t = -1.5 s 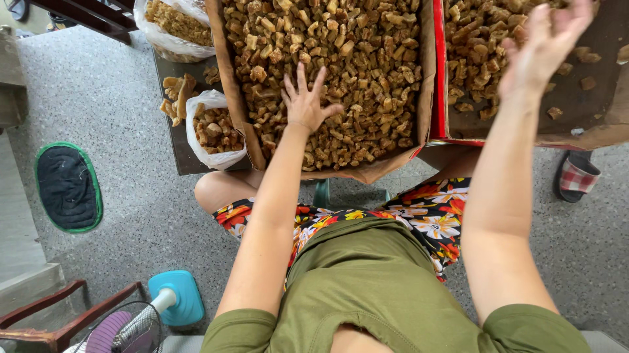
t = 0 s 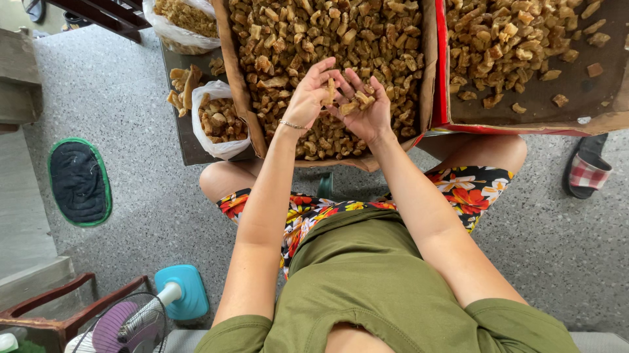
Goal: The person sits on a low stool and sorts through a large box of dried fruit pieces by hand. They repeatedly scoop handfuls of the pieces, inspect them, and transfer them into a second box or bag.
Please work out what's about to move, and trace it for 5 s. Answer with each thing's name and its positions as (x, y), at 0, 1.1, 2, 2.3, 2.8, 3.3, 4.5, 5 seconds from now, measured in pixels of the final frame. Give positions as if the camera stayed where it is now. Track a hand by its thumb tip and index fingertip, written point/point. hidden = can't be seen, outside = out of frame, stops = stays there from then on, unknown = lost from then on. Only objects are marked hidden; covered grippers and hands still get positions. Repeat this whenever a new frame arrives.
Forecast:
handful of dried fruit pieces: (359, 101) (362, 115) (361, 120) (362, 124) (363, 102) (370, 105) (529, 32) hidden
long dried fruit piece: (274, 82) (272, 84) (171, 78) (181, 79) stops
left hand: (331, 94)/(335, 59) (263, 86)/(262, 73) (160, 87)/(153, 83) (158, 81)/(146, 75) (325, 119)/(321, 93) (327, 98)/(332, 94) (342, 124)/(338, 104) (335, 110)/(335, 94)
right hand: (373, 77)/(348, 69) (372, 93)/(360, 91) (374, 97)/(358, 94) (376, 99)/(357, 97) (384, 82)/(365, 76) (394, 84)/(370, 80) outside (366, 81)/(356, 80)

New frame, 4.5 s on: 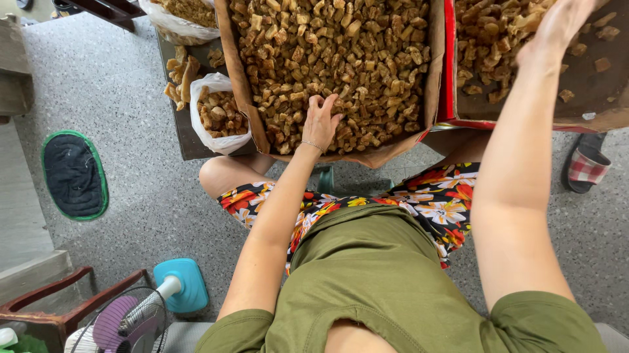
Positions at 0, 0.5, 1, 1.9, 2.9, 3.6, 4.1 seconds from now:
small dried fruit piece: hidden (337, 93) (333, 94) (333, 99) (348, 103) hidden hidden
left hand: (338, 116)/(334, 95) (331, 101)/(331, 85) (330, 92)/(326, 77) (333, 86)/(329, 72) (305, 80)/(306, 68) (300, 100)/(279, 86) (299, 106)/(291, 87)
right hand: outside (363, 71)/(353, 70) (348, 89)/(340, 85) (348, 87)/(336, 93) (360, 77)/(343, 84) (540, 12)/outside (354, 94)/(353, 87)

